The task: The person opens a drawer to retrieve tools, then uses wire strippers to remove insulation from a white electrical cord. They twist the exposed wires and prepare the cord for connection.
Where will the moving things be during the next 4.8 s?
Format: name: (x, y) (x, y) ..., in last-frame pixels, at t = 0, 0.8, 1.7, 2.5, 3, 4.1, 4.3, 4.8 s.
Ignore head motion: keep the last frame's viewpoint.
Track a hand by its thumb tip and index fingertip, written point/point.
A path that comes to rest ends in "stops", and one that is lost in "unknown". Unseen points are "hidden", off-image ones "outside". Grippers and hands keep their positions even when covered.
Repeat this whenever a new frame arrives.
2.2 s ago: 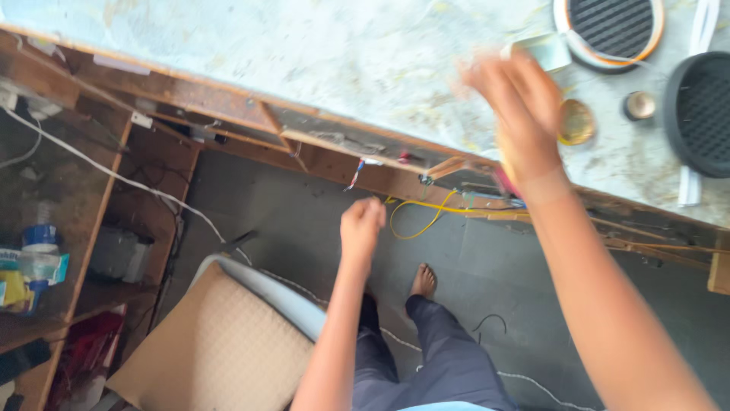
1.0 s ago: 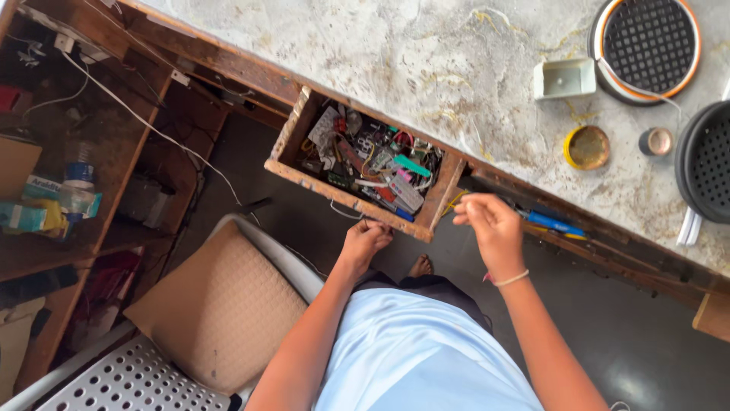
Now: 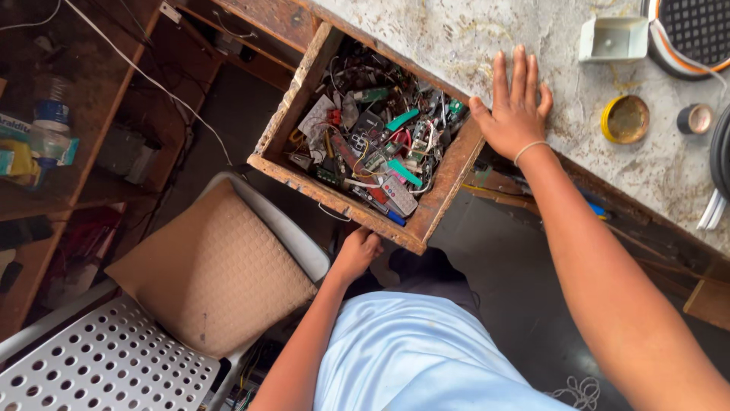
wooden drawer of electronic parts: (367, 139) (387, 138) (387, 101) stops
wooden drawer of wires and bags: (582, 200) (582, 200) (532, 191) (534, 224) (553, 229) (586, 236) (586, 236) (558, 227)
crumpled clear plastic bag: hidden hidden hidden (496, 212) (518, 221) (556, 232) (558, 238) (545, 228)
left hand: (376, 235)/(384, 237) (388, 185)/(387, 193) (426, 199)/(432, 185) (439, 214)/(445, 202) (529, 234)/(554, 191) (557, 238)/(574, 210) (546, 243)/(551, 218) (501, 249)/(503, 245)
right hand: (474, 101)/(501, 56) (499, 108)/(501, 79) (571, 219)/(565, 219) (535, 278)/(527, 279) (529, 289)/(526, 287) (570, 313)/(557, 303) (596, 306)/(584, 299) (528, 270)/(535, 254)

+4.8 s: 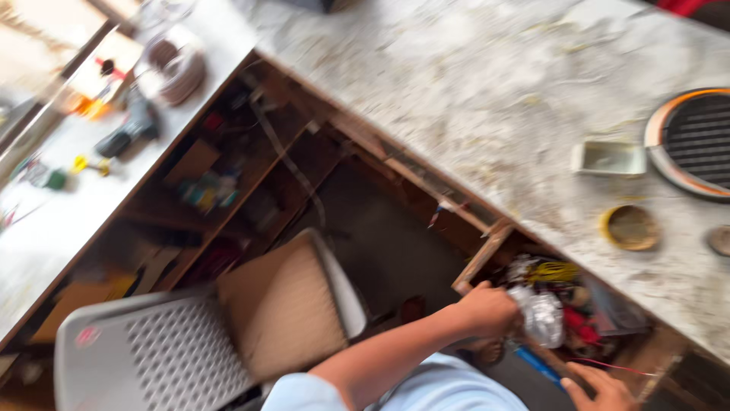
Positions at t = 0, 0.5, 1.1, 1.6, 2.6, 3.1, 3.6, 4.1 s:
wooden drawer of wires and bags: (565, 314) (550, 314) (579, 319) (573, 303) hidden hidden (535, 280) (535, 280)
yellow solder spool: (91, 166) hidden hidden hidden (45, 141) (82, 139) (214, 131) outside
left hand: (514, 334)/(518, 332) (490, 346)/(495, 324) (569, 239)/(594, 203) (438, 275)/(437, 265) (87, 170)/(78, 170) (108, 160)/(94, 158) (250, 164)/(236, 159) outside
right hand: (558, 374)/(568, 358) (550, 377)/(560, 370) (593, 349)/(641, 328) (599, 318)/(638, 307) unknown

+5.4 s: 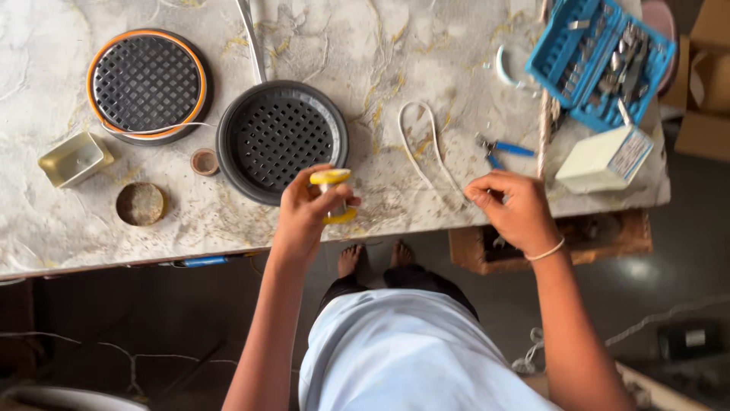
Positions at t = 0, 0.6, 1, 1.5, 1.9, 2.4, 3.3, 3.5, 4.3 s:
yellow solder spool: (334, 196) (374, 177) (394, 209) (290, 206) (196, 209) (201, 218) (104, 222) (91, 221) (89, 224)
white speaker lead wire: (160, 129) (160, 129) (160, 129) (160, 129) (160, 129) (160, 129) (160, 129) (160, 129) (194, 131)
left hand: (342, 191)/(339, 174) (366, 165)/(366, 166) (396, 196)/(384, 195) (284, 195)/(270, 206) (209, 197)/(176, 196) (209, 231)/(178, 203) (114, 227)/(68, 205) (103, 231)/(44, 210) (193, 135)/(200, 113)
right hand: (470, 194)/(471, 191) (436, 248)/(437, 248) (465, 149)/(458, 153) (329, 223)/(329, 223) (227, 200)/(229, 199) (240, 204)/(249, 201) (280, 183)/(284, 180) (326, 161)/(325, 152) (374, 161)/(381, 151)

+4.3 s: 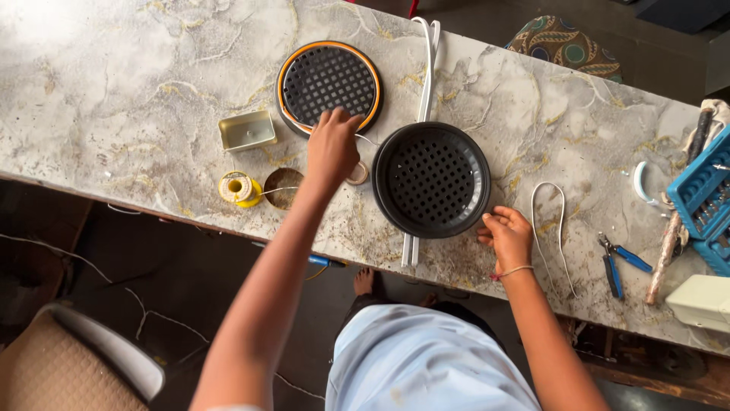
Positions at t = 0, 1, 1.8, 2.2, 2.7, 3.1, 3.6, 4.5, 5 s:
white electrical cord: (549, 234) (539, 219) (539, 212) (551, 210) (548, 209) (548, 207) (545, 222) (558, 263) (559, 265)
left hand: (348, 136)/(362, 120) (479, 204)/(478, 201) (523, 250)/(515, 255) (546, 246)/(540, 247) (546, 244)/(541, 245) (542, 247)/(537, 249) (539, 247)/(541, 255) (562, 191)/(570, 197) (571, 197)/(581, 205)
right hand: (486, 215)/(492, 207) (547, 268)/(554, 269) (534, 277)/(537, 272) (548, 272)/(542, 269) (546, 271)/(544, 269) (543, 275)/(543, 275) (552, 293)/(553, 293) (552, 325)/(552, 330) (554, 331)/(553, 330)

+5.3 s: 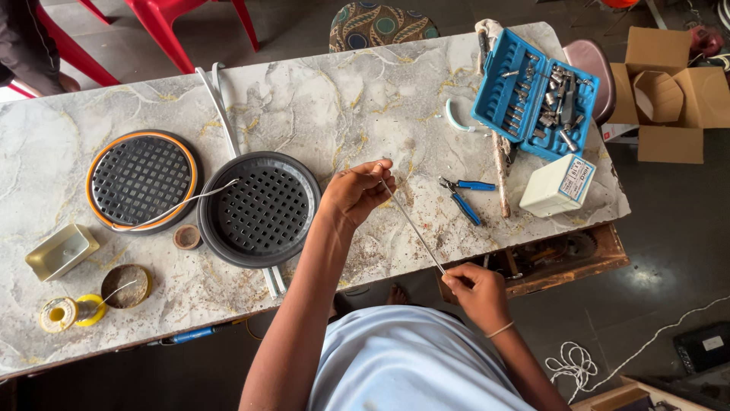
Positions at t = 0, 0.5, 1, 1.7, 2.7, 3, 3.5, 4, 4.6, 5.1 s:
white electrical cord: (412, 224) (413, 216) (389, 192) (377, 234) (379, 241) (378, 243) (376, 245) (378, 249) (379, 247) (381, 243)
blue-handled wire strippers: (464, 195) (464, 195) (464, 195) (434, 223) (410, 225) (407, 223) (395, 221) (401, 216) (405, 215) (399, 209)
left hand: (381, 167)/(389, 166) (374, 158)/(379, 154) (367, 144)/(372, 136) (394, 183)/(395, 177) (396, 193)/(396, 188) (393, 191)/(393, 187) (387, 191)/(389, 191) (388, 188)/(388, 188) (389, 188)/(389, 185) (386, 180)/(388, 181)
right hand: (446, 277)/(448, 275) (449, 268)/(449, 263) (430, 254)/(429, 247) (451, 237)/(422, 230) (414, 233)/(398, 230) (405, 227)/(398, 234) (396, 215)/(385, 224) (399, 218)/(388, 224) (398, 217)/(392, 223) (382, 222)/(385, 230)

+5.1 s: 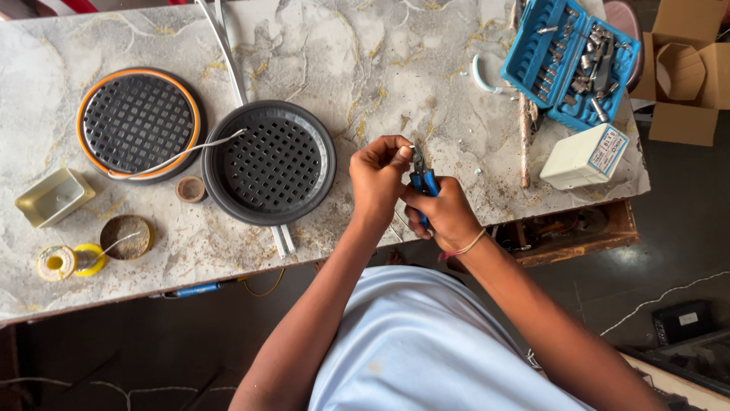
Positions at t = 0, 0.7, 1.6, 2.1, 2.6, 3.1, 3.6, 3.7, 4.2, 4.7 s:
white electrical cord: (397, 217) (370, 167) (403, 156) (404, 165) (401, 170) (402, 173) (402, 171) (409, 168) (408, 170) (363, 135)
blue-handled wire strippers: (423, 183) (468, 186) (431, 196) (428, 197) (427, 202) (427, 203) (431, 200) (435, 202) (435, 202) (430, 207)
left hand: (408, 150)/(410, 152) (376, 111)/(378, 104) (410, 162)/(409, 147) (402, 164)/(403, 149) (401, 166)/(405, 154) (400, 164)/(405, 156) (396, 166)/(402, 154) (399, 165)/(407, 152) stops
right hand: (402, 195)/(403, 203) (462, 184)/(455, 185) (423, 213)/(422, 211) (420, 213)/(424, 216) (420, 217)/(422, 230) (410, 218)/(436, 228) (416, 205)/(434, 205) (415, 212)/(431, 218) (421, 213)/(433, 217) (409, 224)/(429, 246)

